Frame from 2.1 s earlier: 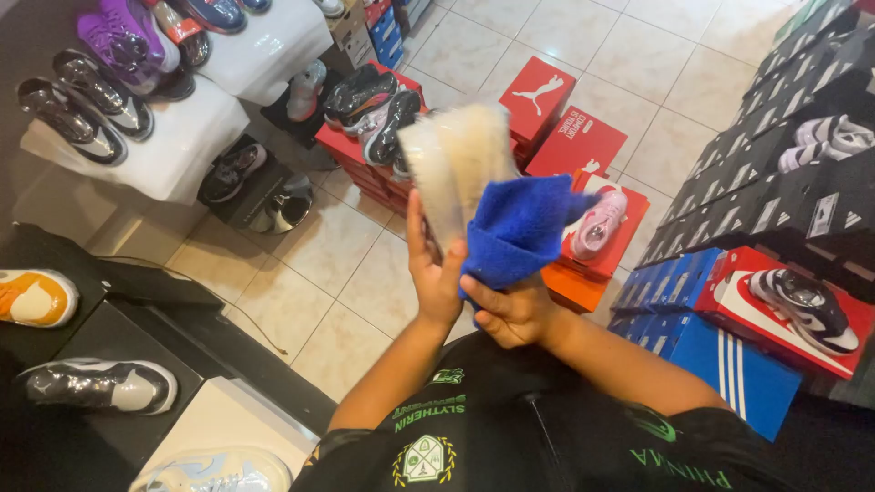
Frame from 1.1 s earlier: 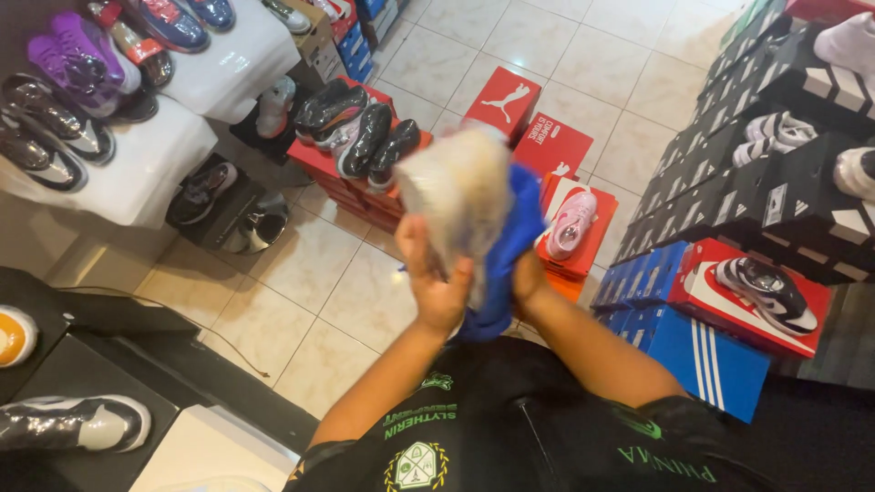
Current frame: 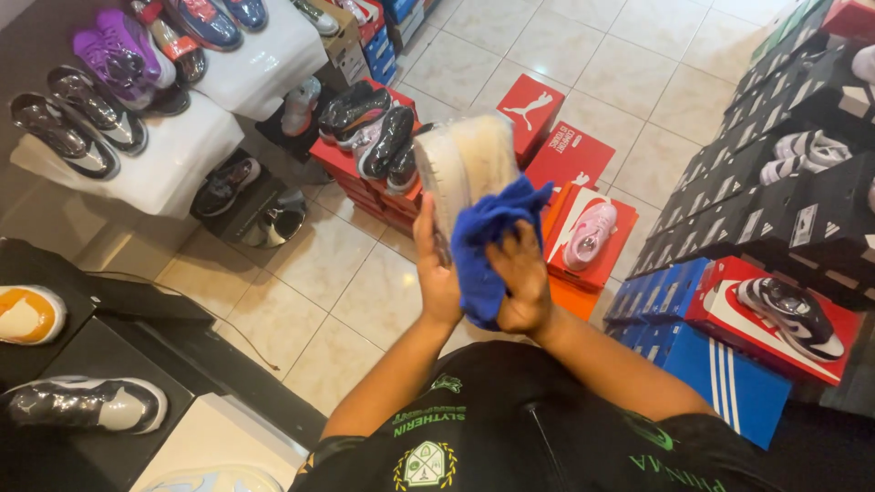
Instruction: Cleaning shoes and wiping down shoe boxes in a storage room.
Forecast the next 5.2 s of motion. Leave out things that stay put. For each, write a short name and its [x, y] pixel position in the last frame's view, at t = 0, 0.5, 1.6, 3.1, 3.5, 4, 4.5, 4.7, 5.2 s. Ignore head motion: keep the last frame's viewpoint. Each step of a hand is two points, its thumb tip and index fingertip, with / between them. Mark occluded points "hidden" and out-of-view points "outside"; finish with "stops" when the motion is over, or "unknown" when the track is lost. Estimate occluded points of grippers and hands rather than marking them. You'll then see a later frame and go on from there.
cream sneaker in plastic wrap: [465, 178] [457, 195] [513, 221] [532, 243] [508, 230] [507, 234] [498, 247] [470, 212] [483, 218]
blue cloth: [492, 246] [528, 248] [537, 293] [584, 250] [546, 269] [564, 225] [554, 210] [502, 267] [512, 255]
left hand: [478, 244]/[425, 199] [446, 221]/[423, 181] [469, 227]/[463, 189] [514, 272]/[504, 207] [512, 250]/[461, 189] [487, 238]/[470, 206] [484, 241]/[481, 225] [457, 216]/[478, 211] [456, 211]/[500, 211]
right hand: [491, 280]/[486, 246] [537, 259]/[519, 251] [524, 255]/[537, 231] [574, 212]/[526, 194] [555, 231]/[507, 201] [504, 243]/[488, 224] [548, 240]/[549, 216] [486, 281]/[491, 242] [526, 223]/[508, 233]

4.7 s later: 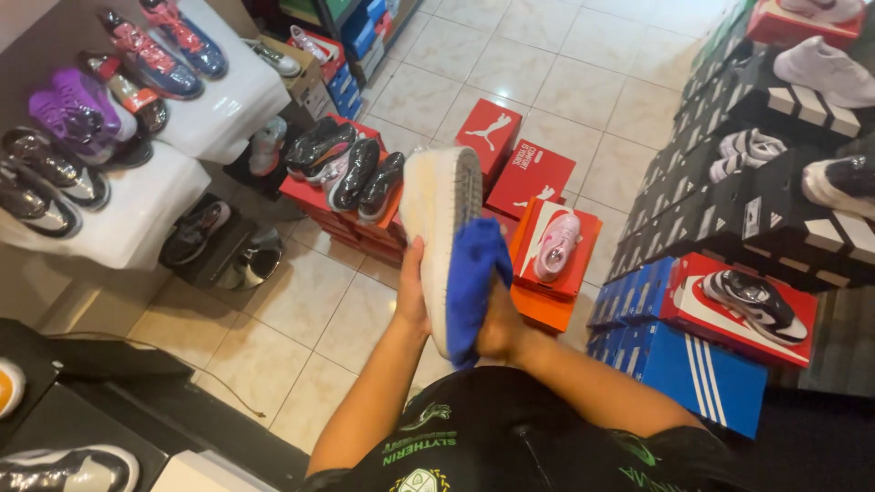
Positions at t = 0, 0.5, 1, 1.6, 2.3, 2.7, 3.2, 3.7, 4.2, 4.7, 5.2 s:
cream sneaker in plastic wrap: [440, 232] [453, 238] [468, 240] [501, 261] [497, 269] [495, 261] [489, 226] [537, 241] [489, 200] [482, 203] [405, 227]
blue cloth: [474, 284] [486, 271] [516, 282] [549, 255] [564, 230] [562, 226] [505, 336] [562, 312] [512, 276] [501, 261] [472, 308]
left hand: [427, 237]/[448, 231] [426, 233]/[470, 230] [455, 247]/[447, 223] [502, 295]/[456, 231] [503, 295]/[472, 218] [497, 285]/[463, 212] [484, 242]/[432, 190] [469, 277]/[444, 216] [455, 256]/[441, 211] [483, 288]/[451, 235] [406, 276]/[386, 231]
right hand: [460, 299]/[462, 260] [497, 238]/[480, 250] [522, 231]/[506, 236] [533, 219]/[532, 215] [541, 232]/[562, 199] [578, 206]/[576, 183] [497, 316]/[494, 296] [536, 298]/[531, 286] [493, 286]/[514, 254] [481, 289]/[497, 224] [441, 288]/[425, 263]

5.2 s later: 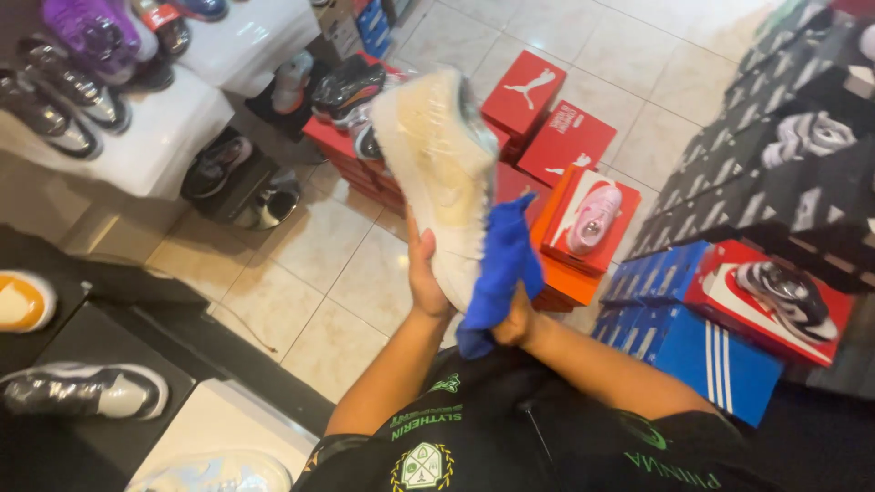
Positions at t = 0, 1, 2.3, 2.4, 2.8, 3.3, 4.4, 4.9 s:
cream sneaker in plastic wrap: [440, 178] [328, 349] outside outside outside stops
blue cloth: [500, 271] [413, 350] [324, 459] [327, 455] [316, 457] [312, 433] [388, 406] [436, 322]
left hand: [437, 229]/[419, 181] [393, 386]/[310, 400] outside outside outside outside unknown
right hand: [471, 247]/[455, 219] [348, 357]/[345, 348] [308, 473]/[296, 466] [308, 464]/[297, 458] [295, 457]/[285, 447] [278, 424]/[271, 412] [387, 405]/[373, 388] [434, 320]/[422, 304]

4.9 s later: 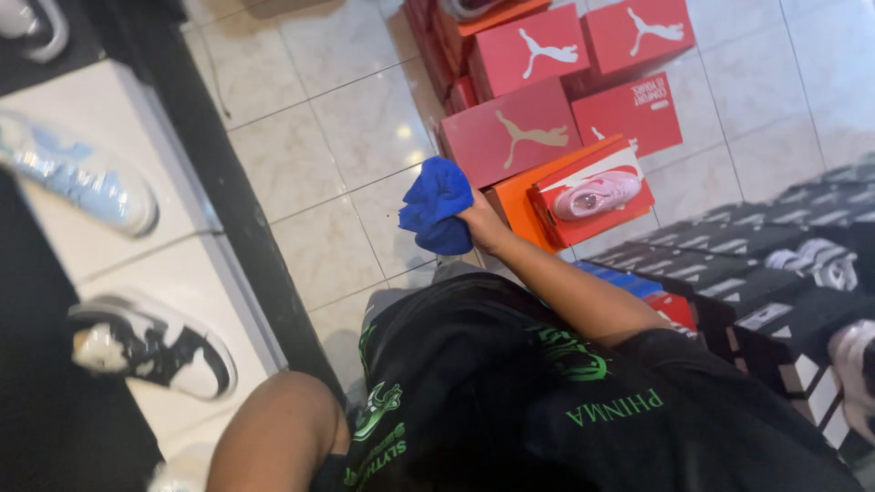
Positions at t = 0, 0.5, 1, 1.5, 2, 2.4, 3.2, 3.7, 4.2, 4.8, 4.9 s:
blue cloth: [437, 206] [451, 121] [512, 63] outside outside outside outside outside outside outside outside
right hand: [437, 203]/[435, 181] [458, 121]/[465, 102] [502, 98]/[534, 70] outside outside outside outside outside outside outside outside

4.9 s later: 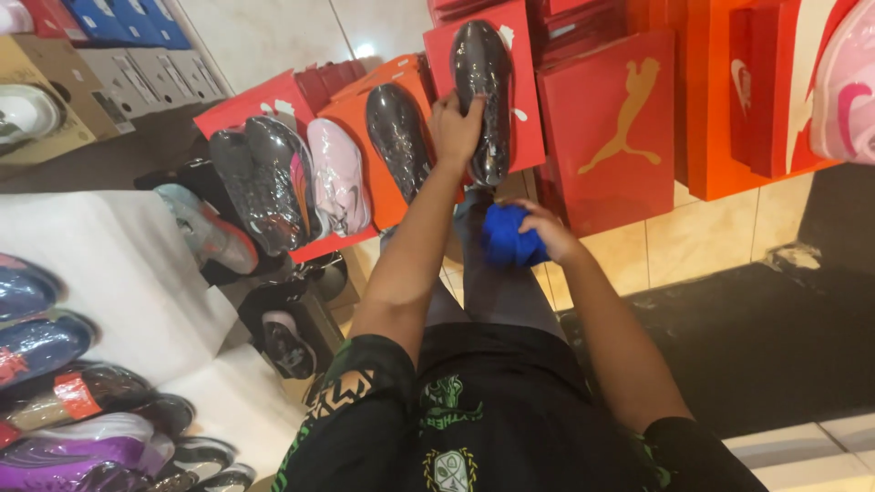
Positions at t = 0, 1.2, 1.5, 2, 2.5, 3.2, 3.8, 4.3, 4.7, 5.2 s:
blue cloth: [513, 235] [444, 101] [450, 40] [432, 127] [429, 195] [488, 200] [631, 177] [628, 162] [598, 163] [431, 216]
black shoe in plastic wrap: [401, 141] outside outside outside stops
small pale pink shoe: [339, 176] [339, 176] [339, 176] [339, 176] [399, 147] [442, 120] [596, 113] [585, 103] [561, 89] [428, 144]
left hand: [483, 96]/[462, 89] outside outside [357, 89]/[338, 67] [393, 185]/[367, 167] [453, 167]/[418, 137] [603, 155]/[590, 126] [602, 143]/[580, 126] [573, 142]/[552, 120] [404, 188]/[398, 176]
right hand: [522, 231]/[502, 204] [473, 90]/[466, 56] [467, 13]/outside [454, 114]/[449, 90] [416, 184]/[416, 161] [494, 198]/[483, 150] [634, 173]/[637, 130] [634, 158]/[636, 116] [597, 170]/[592, 117] [426, 213]/[416, 183]

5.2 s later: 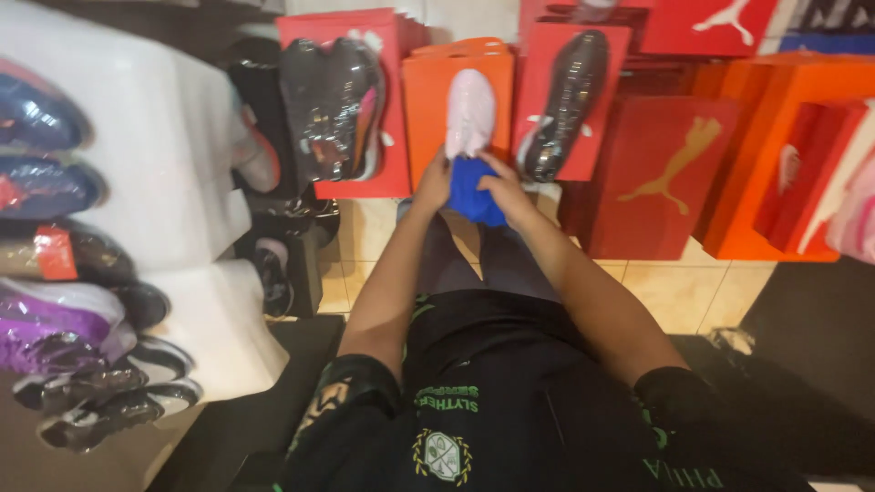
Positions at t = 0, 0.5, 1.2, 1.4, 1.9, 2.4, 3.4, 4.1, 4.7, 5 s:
blue cloth: [476, 190] [386, 170] [382, 199] [318, 230] [104, 389] outside [267, 280] [397, 245] [341, 226] [338, 202]
pair of black shoes with pink accents: [332, 107] [329, 106] [299, 145] [201, 191] [13, 395] outside outside outside outside hidden
red Puma shoe box with white logo: [344, 101] [344, 101] [344, 101] [344, 101] [344, 101] [344, 101] [344, 101] [320, 116] [312, 107] [301, 106]
left hand: [455, 153]/[449, 139] [284, 121]/[275, 125] [237, 200]/[227, 191] [143, 286]/[124, 270] outside outside [117, 336]/[90, 323] [320, 156]/[285, 138] [307, 133]/[289, 114] [299, 133]/[280, 121]
right hand: [474, 185]/[470, 152] [382, 160]/[384, 117] [389, 190]/[373, 140] [319, 225]/[283, 165] [85, 393]/[17, 364] outside [271, 276]/[264, 239] [389, 234]/[394, 207] [346, 175]/[349, 189] [347, 166]/[356, 186]

